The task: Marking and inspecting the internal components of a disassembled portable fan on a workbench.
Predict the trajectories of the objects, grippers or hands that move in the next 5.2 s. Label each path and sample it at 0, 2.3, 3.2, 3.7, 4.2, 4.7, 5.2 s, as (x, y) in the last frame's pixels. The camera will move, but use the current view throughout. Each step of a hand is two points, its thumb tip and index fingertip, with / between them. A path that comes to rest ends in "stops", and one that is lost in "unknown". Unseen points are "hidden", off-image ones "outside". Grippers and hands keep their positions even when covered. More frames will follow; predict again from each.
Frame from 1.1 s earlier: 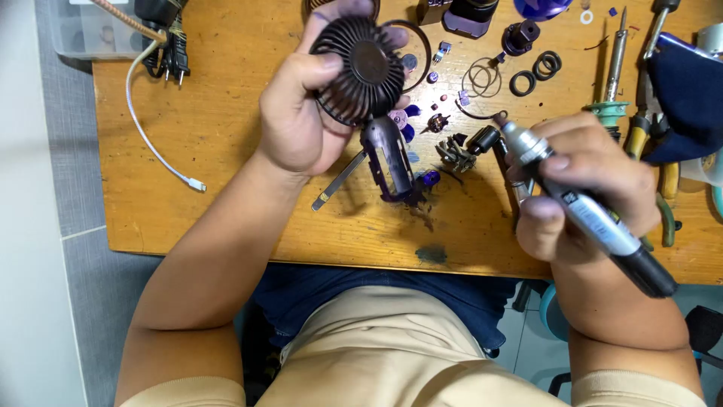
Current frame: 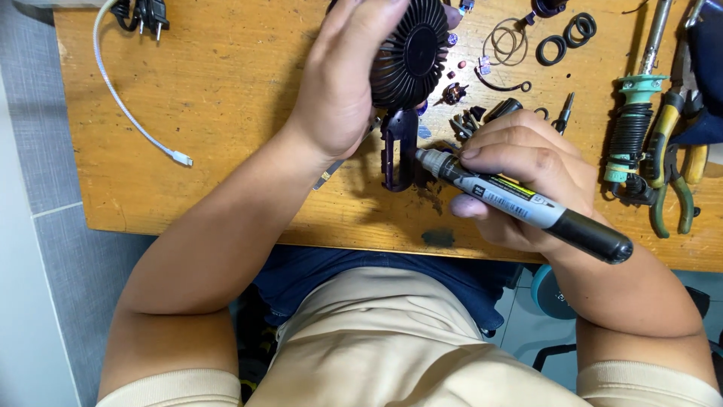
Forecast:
black and silver marker pen: (522, 203) (523, 219) (505, 227) (532, 204) (515, 222) (527, 230) (539, 218)
left hand: outside (383, 1)/outside outside (381, 2)/outside (369, 3)/(425, 13) (370, 2)/(434, 6) (369, 1)/(426, 2)
right hand: (456, 206)/(471, 156) (455, 218)/(467, 189) (448, 230)/(456, 201) (464, 204)/(478, 152) (449, 219)/(454, 182) (456, 231)/(465, 188) (469, 215)/(477, 175)

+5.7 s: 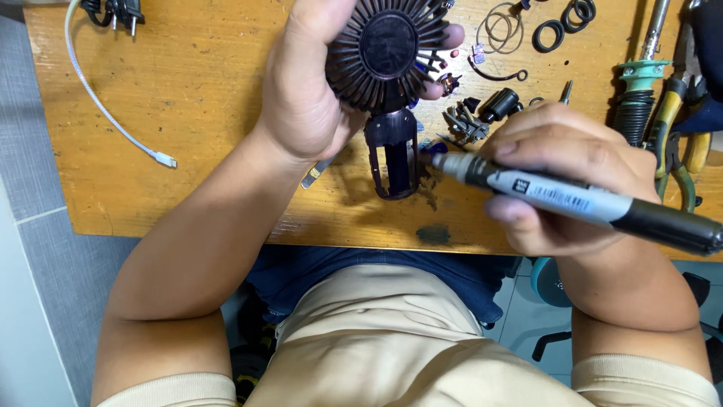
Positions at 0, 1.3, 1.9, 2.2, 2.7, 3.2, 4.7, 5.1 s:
dark purple fan housing with grille and slotted handle: (387, 77) (390, 85) (397, 83) (391, 75) (391, 75) (386, 67) (394, 73) (402, 75)
black and silver marker pen: (571, 200) (546, 203) (514, 205) (519, 209) (528, 198) (529, 190) (529, 193) (510, 201)
left hand: outside (344, 14)/(455, 24) (361, 13)/(458, 24) (349, 9)/(443, 8) (347, 6)/outside (350, 1)/outside outside outside
right hand: (490, 201)/(499, 160) (469, 203)/(487, 151) (450, 197)/(464, 150) (451, 198)/(464, 165) (455, 201)/(471, 153) (458, 193)/(470, 149) (461, 194)/(476, 144) (454, 198)/(462, 148)

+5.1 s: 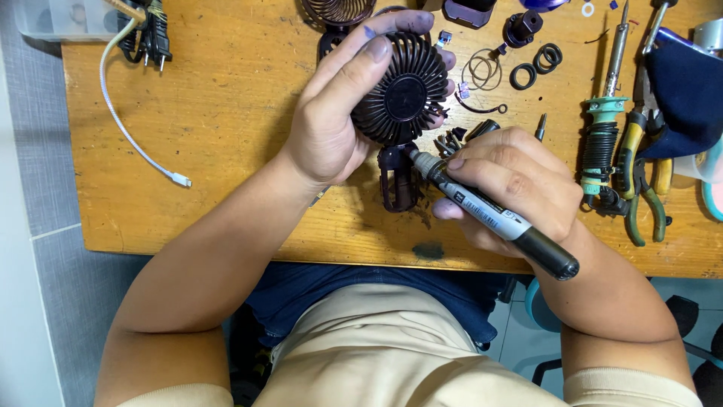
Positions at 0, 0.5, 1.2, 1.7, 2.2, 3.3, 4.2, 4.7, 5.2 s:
black and silver marker pen: (494, 214) (496, 218) (491, 215) (522, 215) (505, 216) (508, 216) (511, 224) (511, 222) (492, 223)
left hand: (383, 46)/(425, 20) (383, 45)/(422, 22) (397, 54)/(428, 32) (385, 42)/(413, 6) (365, 43)/(409, 29) (387, 50)/(423, 26) (400, 57)/(426, 30) (399, 55)/(426, 26) (421, 73)/(423, 36)
right hand: (445, 212)/(451, 169) (439, 209)/(450, 186) (438, 208)/(446, 173) (460, 210)/(473, 168) (448, 212)/(459, 170) (447, 212)/(458, 173) (450, 213)/(463, 183) (451, 212)/(460, 184) (436, 214)/(446, 182)

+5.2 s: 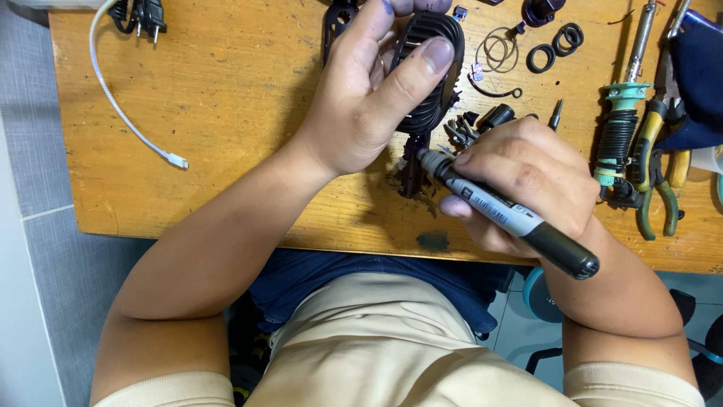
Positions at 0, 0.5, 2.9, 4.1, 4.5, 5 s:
dark purple fan housing with grille and slotted handle: (424, 93) (424, 92) (387, 73) (419, 98) stops
black and silver marker pen: (506, 214) (506, 209) outside (572, 180) (550, 182) (549, 186)
left hand: (437, 48)/(440, 8) (444, 54)/(442, 12) outside (409, 12)/(458, 23) (415, 16)/(464, 28) (414, 17)/(465, 28)
right hand: (446, 202)/(458, 169) (449, 196)/(465, 160) outside (507, 179)/(514, 135) (487, 179)/(496, 134) (487, 179)/(501, 134)

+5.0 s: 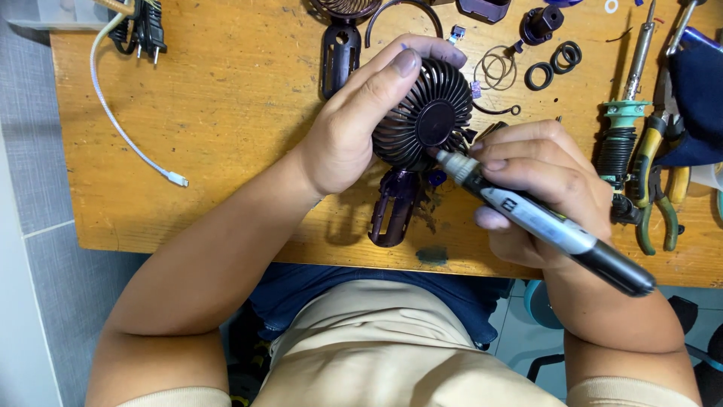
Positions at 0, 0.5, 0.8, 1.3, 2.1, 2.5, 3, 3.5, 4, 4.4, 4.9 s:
dark purple fan housing with grille and slotted handle: (416, 136) (416, 134) (415, 130) (415, 127) (418, 124) (416, 122) (416, 122) (417, 121) (422, 147) (424, 150) (424, 155)
black and silver marker pen: (542, 222) (531, 225) (530, 229) (534, 233) (531, 235) (527, 238) (524, 238) (504, 239) (568, 234) (550, 236) (555, 238)
left hand: (408, 58)/(459, 63) (409, 56)/(460, 63) (405, 54)/(457, 60) (397, 45)/(456, 51) (403, 49)/(452, 48) (397, 45)/(450, 47) (400, 45)/(455, 20) (403, 45)/(453, 35) (414, 65)/(480, 80) (416, 64)/(480, 82) (426, 75)/(482, 97)
right hand: (481, 213)/(495, 166) (471, 214)/(483, 171) (468, 219)/(479, 175) (478, 224)/(496, 182) (470, 222)/(489, 179) (464, 223)/(476, 181) (462, 225)/(472, 180) (450, 226)/(457, 184) (496, 223)/(504, 174) (481, 227)/(491, 175) (482, 231)/(487, 181)

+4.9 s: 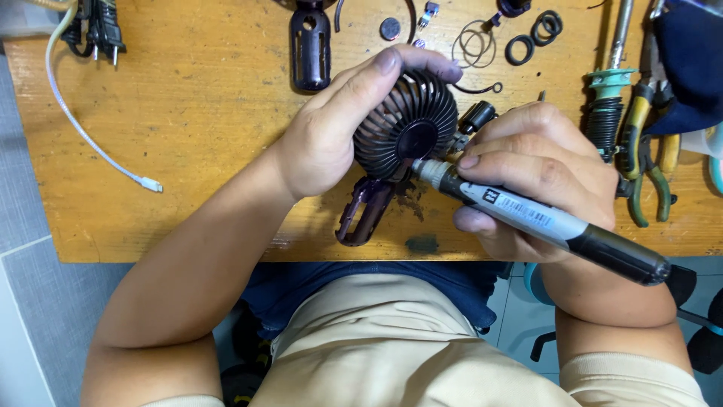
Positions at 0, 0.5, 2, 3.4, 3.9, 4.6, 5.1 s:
dark purple fan housing with grille and slotted handle: (398, 142) (398, 148) (400, 150) (388, 131) (392, 138) stops
black and silver marker pen: (535, 219) (552, 207) (547, 209) (543, 220) (538, 214) (552, 209) (538, 217)
left hand: (389, 56)/(454, 77) (393, 65)/(454, 86) (397, 68)/(454, 87) (365, 29)/(440, 58) (377, 48)/(444, 65) (379, 51)/(445, 72) (383, 53)/(448, 75)
right hand: (461, 218)/(464, 165) (475, 199)/(488, 143) (472, 196)/(487, 145) (471, 211)/(480, 161) (459, 206)/(469, 155) (478, 193)/(497, 141) (461, 203)/(478, 150)

